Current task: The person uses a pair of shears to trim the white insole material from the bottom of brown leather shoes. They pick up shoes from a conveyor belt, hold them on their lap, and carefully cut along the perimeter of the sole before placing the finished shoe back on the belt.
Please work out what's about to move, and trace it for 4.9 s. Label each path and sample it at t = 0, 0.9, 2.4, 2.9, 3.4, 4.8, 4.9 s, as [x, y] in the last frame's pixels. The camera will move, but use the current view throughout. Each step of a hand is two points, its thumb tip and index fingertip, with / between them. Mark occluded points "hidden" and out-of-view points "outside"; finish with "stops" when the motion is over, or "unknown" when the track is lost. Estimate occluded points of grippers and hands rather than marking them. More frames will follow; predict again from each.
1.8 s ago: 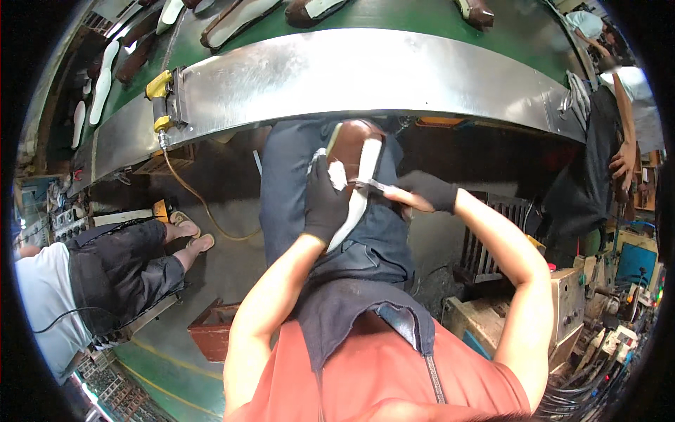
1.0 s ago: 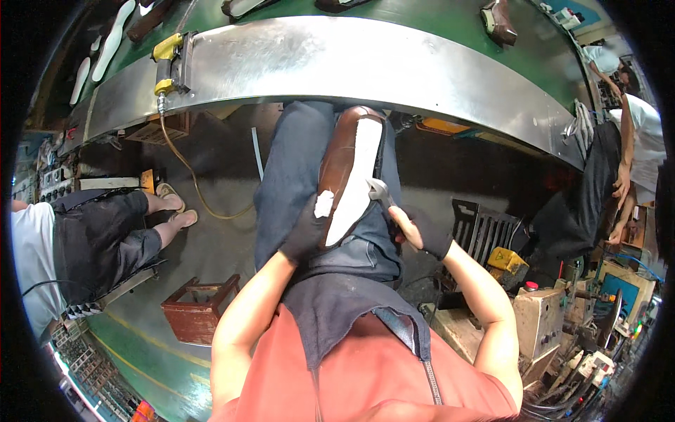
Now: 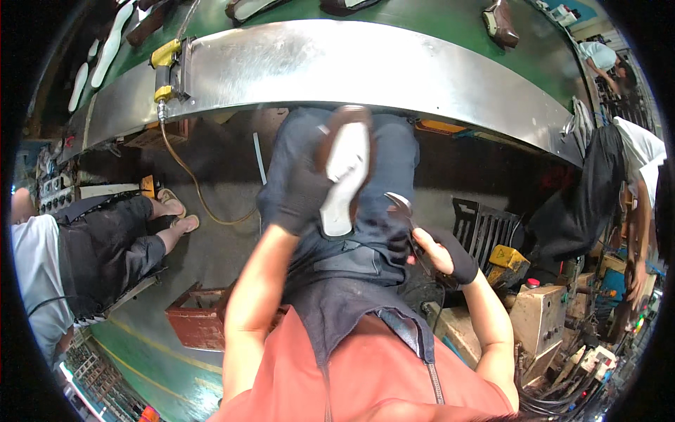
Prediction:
metal shears-like pincers: [407, 219] [324, 258] [399, 173] [388, 195] [389, 176] [338, 256] [342, 249]
brown leather shoe with white insole: [344, 169] [344, 151] [351, 164] [439, 19] [457, 5] stops
brown leather shoe with white insole: [348, 4] [348, 4] [348, 4] [348, 4] outside [342, 209] [341, 232]
left hand: [350, 175]/[323, 136] [333, 181]/[327, 157] [362, 186]/[352, 148] [421, 15]/[424, 18] [380, 10]/outside [320, 177]/[349, 181] [347, 246]/[343, 184]
right hand: [417, 230]/[405, 245] [356, 227]/[368, 219] [404, 189]/[397, 206] [389, 195]/[376, 204] [393, 170]/[381, 182] [332, 256]/[326, 245] [342, 282]/[334, 266]

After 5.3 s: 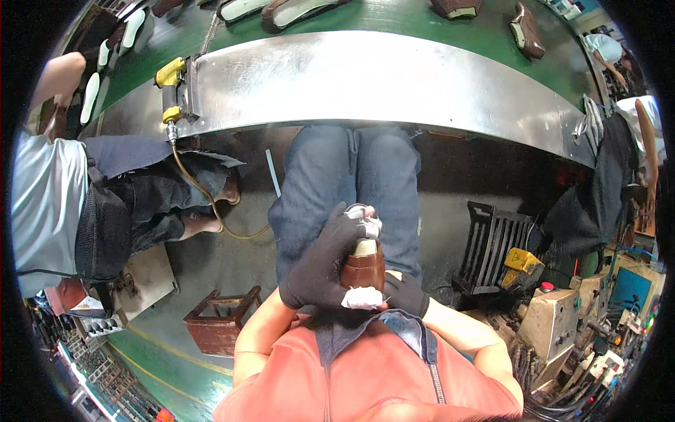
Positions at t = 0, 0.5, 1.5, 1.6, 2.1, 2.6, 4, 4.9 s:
metal shears-like pincers: [372, 236] [395, 185] [397, 216] [413, 200] [380, 234] [361, 233] [418, 232] [389, 209]
brown leather shoe with white insole: [363, 264] [354, 197] [365, 198] [369, 193] [356, 204] [365, 196] [371, 187] [366, 170]
left hand: [375, 300]/[377, 231] [342, 171]/[352, 165] [361, 186]/[354, 177] [370, 183]/[350, 164] [342, 237]/[338, 215] [354, 236]/[354, 226] [363, 211]/[348, 181] [367, 196]/[335, 164]
right hand: [371, 304]/[372, 284] [406, 187]/[386, 211] [405, 213]/[410, 234] [422, 210]/[438, 220] [385, 243]/[391, 255] [371, 246]/[374, 244] [423, 250]/[417, 260] [402, 225]/[418, 219]

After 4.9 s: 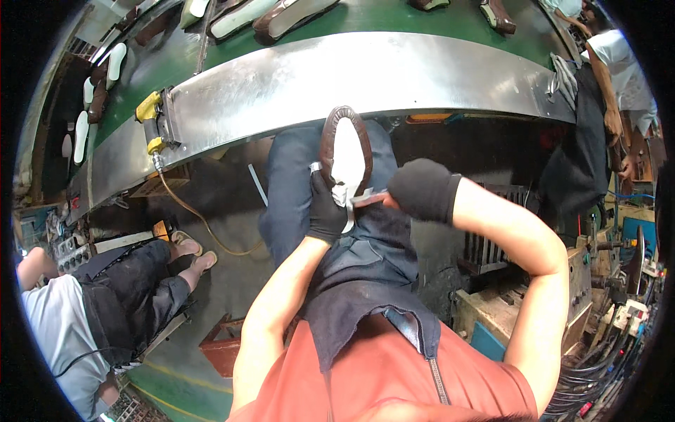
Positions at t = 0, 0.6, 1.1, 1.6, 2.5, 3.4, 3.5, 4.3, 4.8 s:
metal shears-like pincers: [371, 198] [382, 208] [330, 233] [389, 215] [404, 203] [377, 172] [374, 168] [386, 178] [397, 194]
brown leather shoe with white insole: [346, 167] [354, 172] [349, 174] [353, 178] [362, 181] outside outside stops
brown leather shoe with white insole: [294, 16] [294, 16] [294, 16] [294, 16] [294, 16] [294, 16] [294, 16] [327, 50] [359, 252]
left hand: [351, 192]/[315, 166] [350, 168]/[332, 153] [328, 179]/[328, 153] [340, 162]/[337, 155] [372, 203]/[340, 159] [386, 9]/[386, 2] [387, 33]/[387, 22] [255, 136]/[248, 111] [325, 158]/[327, 139]
right hand: [386, 212]/[402, 203] [394, 221]/[407, 220] [351, 231]/[368, 219] [397, 226]/[402, 227] [408, 210]/[396, 227] [380, 176]/[376, 177] [377, 171]/[376, 164] [391, 179]/[382, 200] [407, 209]/[393, 232]

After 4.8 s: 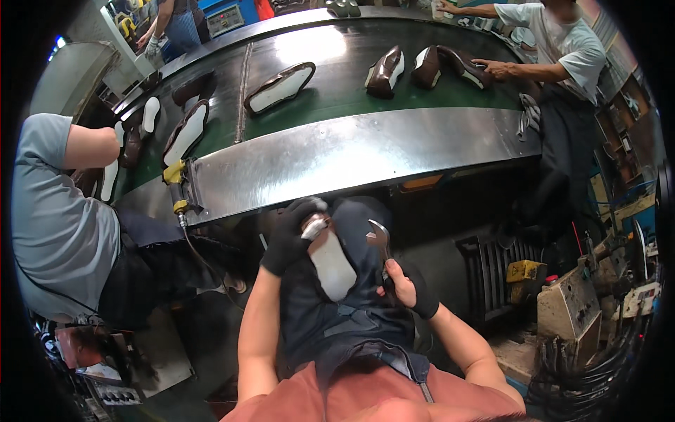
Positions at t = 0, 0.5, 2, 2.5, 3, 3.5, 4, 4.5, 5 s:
metal shears-like pincers: [382, 249] [340, 252] [374, 354] [381, 349] [356, 229] [365, 249] [381, 242] [372, 283] [362, 292]
brown leather shoe with white insole: [329, 258] [334, 251] [337, 305] [342, 307] [342, 250] [353, 257] stops
left hand: [321, 222]/[323, 208] [307, 201]/[341, 212] [307, 276]/[341, 275] [311, 291]/[334, 270] [326, 240]/[321, 235] [342, 278]/[332, 258] [349, 245]/[328, 229] [356, 296]/[330, 279] [342, 277]/[344, 273]
right hand: [390, 260]/[382, 282] [347, 262]/[347, 281] [372, 351]/[374, 335] [380, 347]/[378, 328] [361, 228]/[357, 251] [371, 254]/[389, 254] [391, 247]/[407, 246] [380, 292]/[387, 298] [373, 298]/[384, 295]

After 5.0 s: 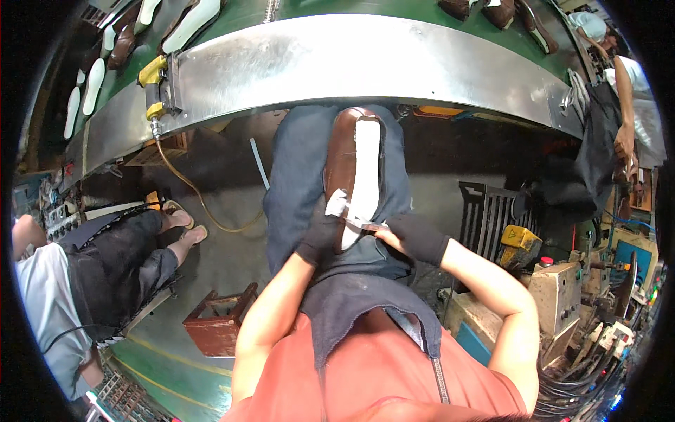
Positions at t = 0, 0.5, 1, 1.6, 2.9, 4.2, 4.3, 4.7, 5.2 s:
metal shears-like pincers: [366, 226] [371, 215] [386, 215] [409, 203] [331, 237] [390, 174] [403, 195] [365, 143] [389, 197]
brown leather shoe with white insole: [355, 177] [359, 176] [360, 178] [367, 161] [341, 156] [342, 161] [349, 163] [355, 163] [349, 139]
left hand: [344, 203]/[347, 198] [366, 230]/[335, 192] [352, 237]/[320, 197] [346, 189]/[329, 164] [319, 172]/[318, 149] [339, 157]/[344, 142] [336, 141]/[343, 136] [366, 181]/[353, 147] [339, 132]/[349, 127]
right hand: [379, 237]/[390, 233] [379, 228]/[384, 232] [386, 233]/[383, 248] [424, 217]/[412, 227] [355, 245]/[364, 232] [400, 192]/[407, 199] [412, 201]/[410, 218] [386, 166]/[390, 175] [394, 206]/[381, 222]

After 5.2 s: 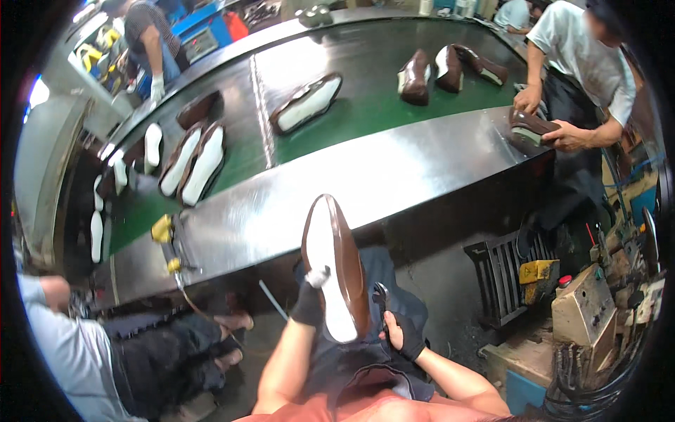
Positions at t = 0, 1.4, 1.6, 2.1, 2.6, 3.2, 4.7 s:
metal shears-like pincers: [383, 304] [376, 281] [394, 293] [347, 313] [343, 341] hidden [345, 290]
brown leather shoe with white insole: [334, 268] [385, 84] stops
brown leather shoe with white insole: [306, 103] [289, 201] [293, 317] [329, 292] [332, 318] [347, 356] [342, 298]
left hand: [322, 266]/[330, 258] [251, 239]/[253, 225] [268, 314]/[253, 290] [282, 250]/[321, 261] [299, 316]/[327, 310] [354, 372]/[334, 338] [319, 291]/[313, 282]
right hand: [389, 311]/[383, 325] [382, 273]/[373, 297] [398, 290]/[384, 309] [356, 319]/[350, 333] [345, 351]/[341, 348] [374, 386]/[358, 375] [347, 285]/[350, 306]

